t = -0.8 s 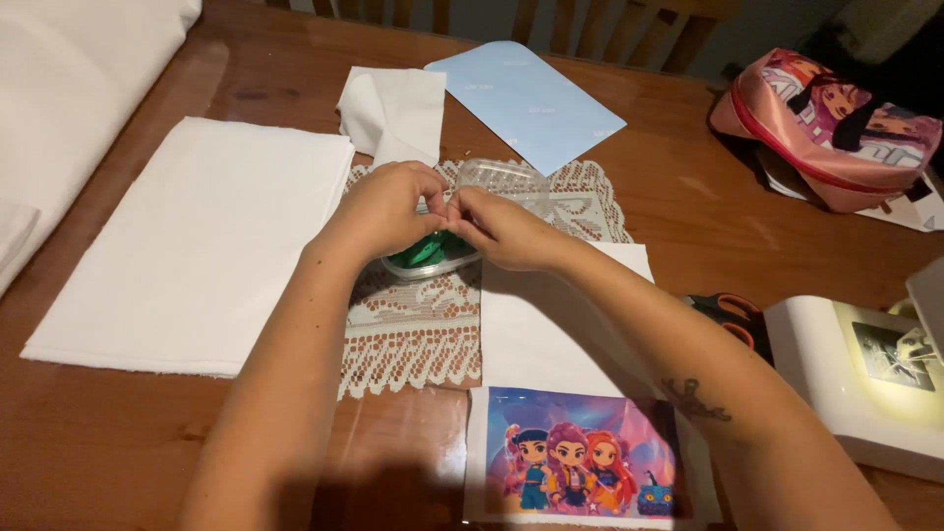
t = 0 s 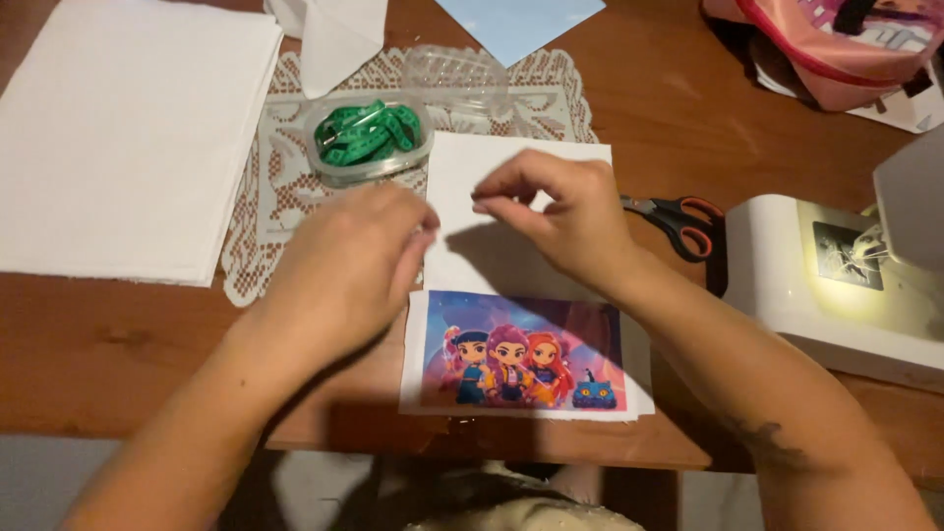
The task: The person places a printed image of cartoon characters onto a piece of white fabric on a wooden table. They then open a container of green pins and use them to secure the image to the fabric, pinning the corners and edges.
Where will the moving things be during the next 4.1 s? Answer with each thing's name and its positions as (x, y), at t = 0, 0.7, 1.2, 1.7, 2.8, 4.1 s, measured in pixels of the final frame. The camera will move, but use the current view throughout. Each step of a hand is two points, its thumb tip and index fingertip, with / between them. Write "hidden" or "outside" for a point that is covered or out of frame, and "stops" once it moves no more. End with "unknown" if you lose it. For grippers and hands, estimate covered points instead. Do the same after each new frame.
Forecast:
small sewing pin: (475, 202) (469, 368) (475, 373) (471, 374) (463, 378) hidden
left hand: (423, 247)/(430, 227) (460, 437)/(459, 389) (450, 431)/(461, 394) (451, 430)/(463, 393) (454, 438)/(469, 396) (505, 389)/(483, 330)
right hand: (470, 205)/(478, 193) (478, 366)/(482, 365) (483, 367)/(490, 370) (478, 370)/(483, 371) (470, 378)/(473, 375) (547, 359)/(544, 309)

